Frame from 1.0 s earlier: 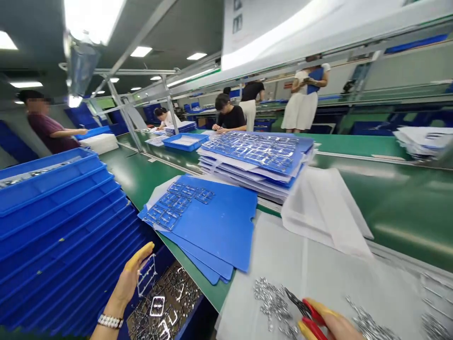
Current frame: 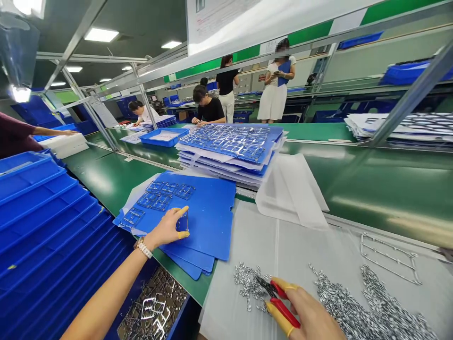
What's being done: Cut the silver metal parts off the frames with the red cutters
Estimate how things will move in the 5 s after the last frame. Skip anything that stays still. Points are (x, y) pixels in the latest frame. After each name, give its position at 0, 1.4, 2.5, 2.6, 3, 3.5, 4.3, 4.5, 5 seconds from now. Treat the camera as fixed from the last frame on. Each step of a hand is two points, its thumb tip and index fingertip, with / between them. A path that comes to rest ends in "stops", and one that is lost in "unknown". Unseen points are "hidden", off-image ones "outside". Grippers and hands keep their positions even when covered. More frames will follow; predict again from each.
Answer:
red cutters: hidden (261, 279) (262, 279) (263, 280) (262, 281) (272, 288) (267, 285) (264, 292) (260, 295)
silver metal frame: (182, 221) (244, 278) (247, 277) (247, 277) (246, 279) (242, 272) (243, 269) (242, 264) (246, 267)
left hand: (187, 233)/(190, 208) (229, 251)/(250, 250) (233, 252)/(250, 248) (232, 252)/(249, 248) (231, 252)/(250, 249) (224, 243)/(248, 245) (224, 242)/(247, 241) stops

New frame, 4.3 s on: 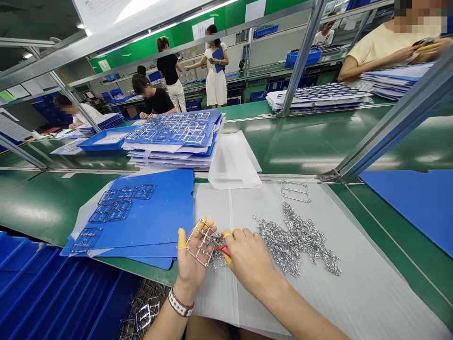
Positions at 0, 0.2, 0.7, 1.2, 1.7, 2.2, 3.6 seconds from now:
red cutters: (223, 246) (221, 253) (218, 256) (231, 223) (183, 293) (210, 254) (221, 242)
silver metal frame: (202, 243) (201, 239) (203, 240) (213, 250) (191, 244) (197, 249) (205, 248)
left hand: (183, 226)/(203, 218) (181, 225)/(201, 216) (182, 226)/(203, 217) (231, 264)/(214, 223) (174, 226)/(192, 219) (177, 229)/(201, 221) (188, 228)/(208, 220)
right hand: (229, 248)/(227, 241) (224, 252)/(224, 243) (228, 257)/(222, 247) (217, 229)/(222, 225) (192, 279)/(177, 274) (207, 256)/(206, 236) (222, 243)/(225, 237)

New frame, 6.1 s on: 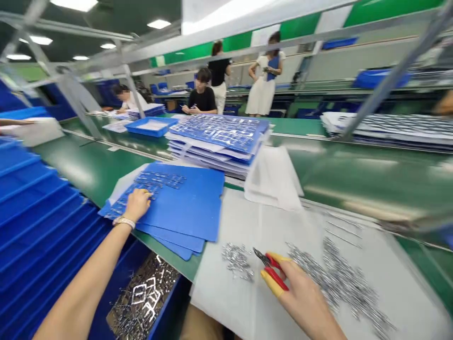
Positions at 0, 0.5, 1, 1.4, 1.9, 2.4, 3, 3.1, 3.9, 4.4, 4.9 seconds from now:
red cutters: (270, 267) (275, 274) (265, 279) (242, 262) (244, 262) (245, 272) (254, 258) (255, 256) (255, 251) (246, 263) (241, 268)
silver metal frame: (147, 195) (176, 205) (182, 211) (225, 252) (231, 258) (229, 253) (228, 248) (229, 248) (232, 255) (232, 263) (231, 272)
left hand: (152, 201)/(155, 199) (178, 215)/(179, 201) (174, 197)/(187, 191) (219, 230)/(237, 231) (223, 232)/(244, 237) (222, 230)/(239, 228) (214, 232)/(226, 218) (213, 233)/(226, 218) (219, 231)/(237, 229) (220, 231)/(243, 236) (224, 235)/(249, 254)
right hand: (267, 271)/(267, 258) (273, 279)/(268, 265) (264, 284)/(257, 261) (243, 261)/(240, 239) (249, 260)/(246, 249) (246, 271)/(244, 253) (248, 258)/(247, 252) (248, 256)/(247, 251) (255, 253)/(252, 241) (255, 260)/(246, 247) (252, 263)/(243, 257)

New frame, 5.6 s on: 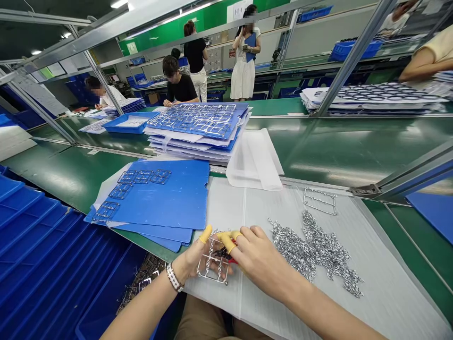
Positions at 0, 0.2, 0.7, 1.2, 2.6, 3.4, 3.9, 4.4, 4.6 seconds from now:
red cutters: (228, 256) (237, 248) (244, 228) (228, 237) (229, 238) (226, 247) (227, 247) (229, 245) (244, 224)
silver metal frame: (214, 259) (215, 262) (218, 231) (207, 228) (212, 231) stops
left hand: (210, 225)/(235, 237) (214, 229)/(237, 241) (199, 229)/(204, 214) (190, 212)/(205, 201) (194, 216)/(211, 207) (193, 213)/(211, 205) stops
right hand: (237, 250)/(225, 240) (237, 252)/(232, 247) (231, 230)/(234, 225) (221, 240)/(223, 236) (231, 239)/(233, 229) (230, 247)/(230, 236) (229, 246)/(231, 236) (235, 247)/(233, 240) (233, 226)/(235, 230)

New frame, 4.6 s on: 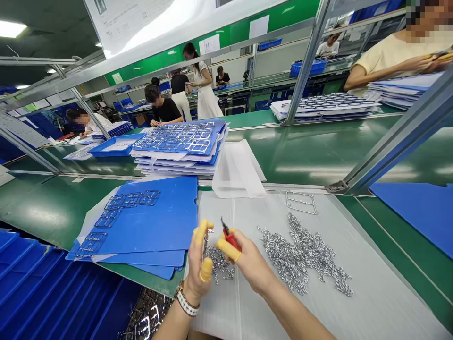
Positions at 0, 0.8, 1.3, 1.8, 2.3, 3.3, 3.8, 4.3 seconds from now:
red cutters: (230, 238) (202, 296) (219, 259) (219, 258) (218, 259) (220, 260) (218, 260) (226, 252)
silver metal frame: (202, 246) (211, 251) (208, 255) (208, 255) (210, 256) (211, 258) (210, 255) (213, 258)
right hand: (219, 242)/(222, 245) (211, 279)/(201, 283) (219, 261)/(216, 248) (215, 262)/(216, 247) (217, 261)/(220, 252) (218, 263)/(222, 253) (220, 264)/(220, 246) (227, 253)/(232, 248)

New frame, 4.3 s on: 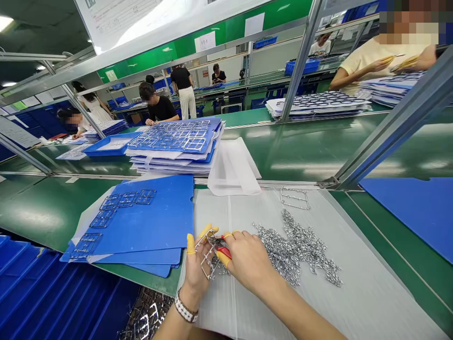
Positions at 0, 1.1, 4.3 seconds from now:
red cutters: (222, 248) (229, 256) (236, 265)
left hand: (190, 233)/(210, 227) (188, 230)/(209, 224) (75, 237)/(86, 227)
right hand: (223, 249)/(228, 244) (229, 256)/(232, 249) (236, 267)/(229, 252)

